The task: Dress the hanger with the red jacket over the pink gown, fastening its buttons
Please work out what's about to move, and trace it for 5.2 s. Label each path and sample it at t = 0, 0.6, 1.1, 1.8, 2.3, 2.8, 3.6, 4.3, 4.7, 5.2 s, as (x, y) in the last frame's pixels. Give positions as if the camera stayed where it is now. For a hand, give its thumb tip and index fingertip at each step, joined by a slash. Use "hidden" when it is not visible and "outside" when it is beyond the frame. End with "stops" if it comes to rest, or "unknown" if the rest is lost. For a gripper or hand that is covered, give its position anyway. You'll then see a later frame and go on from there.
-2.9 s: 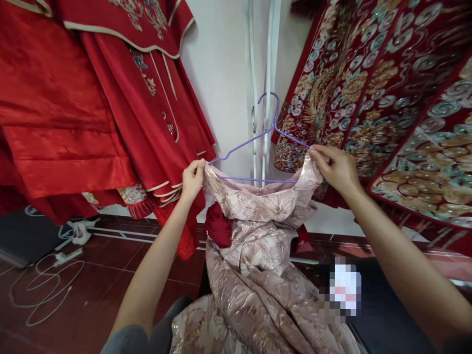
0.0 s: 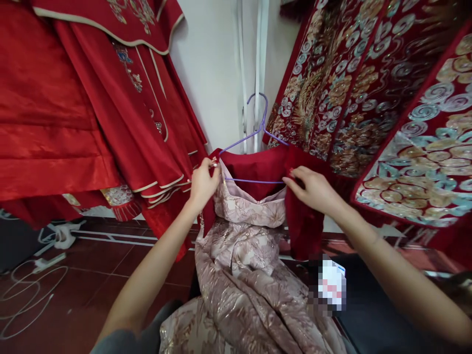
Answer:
red velvet jacket: (277, 172) (260, 191) (258, 189) (257, 191) (257, 190) (257, 192) (255, 195) (251, 195) (252, 193) (255, 193)
left hand: (219, 167)/(218, 169) (249, 185)/(239, 182) (248, 189)/(247, 184) (253, 186)/(251, 186) (255, 184)/(255, 187) (246, 187)/(255, 185) (219, 202)/(223, 200) (228, 203)/(226, 197) (229, 202)/(229, 198) (223, 208)/(223, 202)
right hand: (284, 178)/(289, 184) (264, 190)/(268, 177) (259, 187)/(255, 183) (257, 182)/(257, 178) (257, 185)/(259, 173) (265, 210)/(272, 185) (232, 211)/(229, 205) (233, 201)/(229, 193) (233, 197)/(231, 194) (242, 208)/(238, 204)

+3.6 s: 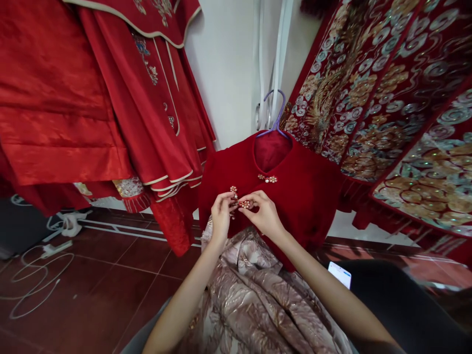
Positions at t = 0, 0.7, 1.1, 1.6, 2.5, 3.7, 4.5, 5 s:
left hand: (229, 198)/(233, 196) (238, 199)/(236, 193) (238, 199)/(238, 195) (232, 205)/(233, 199) (232, 222)/(233, 217) (229, 223)/(229, 220) (235, 221)/(234, 220) (235, 220)/(233, 220)
right hand: (241, 208)/(239, 201) (244, 198)/(240, 190) (244, 194)/(241, 191) (252, 206)/(248, 201) (240, 218)/(242, 218) (254, 223)/(252, 221) (243, 237)/(241, 219) (242, 238)/(240, 221)

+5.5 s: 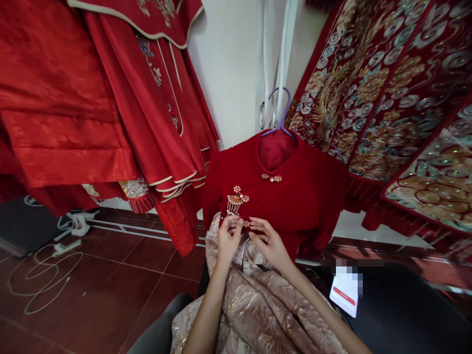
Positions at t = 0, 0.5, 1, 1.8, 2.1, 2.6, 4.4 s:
red velvet jacket: (274, 194) (276, 193) (276, 193) (283, 190) (290, 189) (294, 190) (314, 242)
left hand: (242, 221)/(240, 220) (241, 204)/(243, 204) (241, 196)/(243, 195) (273, 184)/(274, 177) (277, 180)/(276, 179) (280, 182)/(278, 183) (222, 187)/(221, 184)
right hand: (250, 234)/(251, 220) (261, 234)/(267, 227) (259, 234)/(264, 228) (276, 234)/(287, 235) (287, 235)/(297, 237) (290, 216)/(300, 222) unknown

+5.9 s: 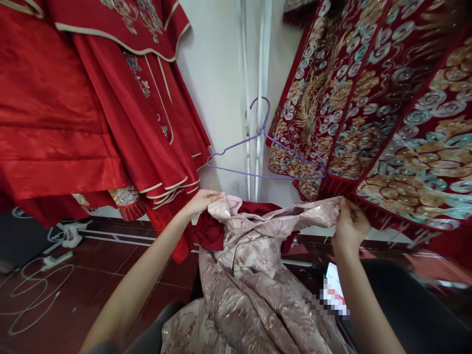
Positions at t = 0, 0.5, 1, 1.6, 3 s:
pink brocade gown: (254, 275) (255, 271) (254, 274) (251, 266) (244, 266)
left hand: (224, 192)/(224, 197) (239, 168)/(243, 175) (234, 176)/(235, 181) (239, 180)/(242, 184) (193, 177)/(198, 177)
right hand: (342, 201)/(340, 200) (340, 201)/(339, 199) (341, 197)/(339, 196) (292, 158)/(289, 157) (305, 152)/(303, 153)

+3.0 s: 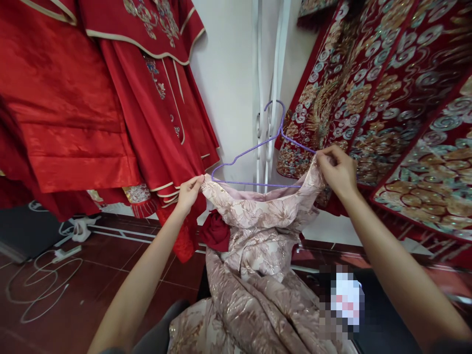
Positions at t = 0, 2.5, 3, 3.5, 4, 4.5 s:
pink brocade gown: (260, 267) (261, 257) stops
red velvet jacket: (215, 232) (216, 223) (267, 190) (270, 178) (280, 174) (271, 176)
left hand: (205, 177)/(209, 177) (216, 197)/(217, 198) (217, 172)/(217, 170) (210, 147)/(212, 145) (211, 148)/(213, 146) (216, 144)/(218, 142)

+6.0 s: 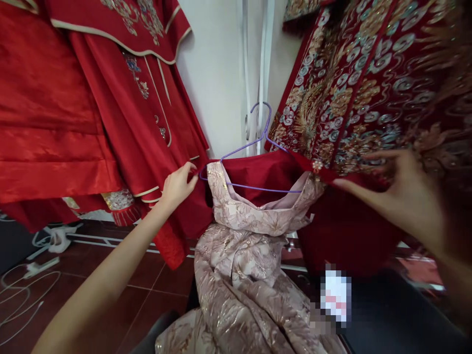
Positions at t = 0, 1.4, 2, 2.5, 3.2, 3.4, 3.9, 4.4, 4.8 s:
red velvet jacket: (265, 177) (264, 190) (263, 191) (262, 193) stops
left hand: (198, 175)/(197, 169) (243, 199)/(248, 188) (251, 191)/(253, 186) (259, 192)/(256, 190) (258, 192)/(258, 192) (258, 192)/(258, 193) (258, 192)/(260, 197) (249, 194)/(260, 194) (242, 205)/(249, 207)
right hand: (339, 179)/(367, 156) (268, 203)/(278, 181) (262, 188)/(259, 182) (263, 190)/(261, 183) (262, 188)/(263, 184) (262, 189)/(264, 182) (261, 191)/(262, 181) (282, 216)/(288, 211) (262, 223)/(257, 217)

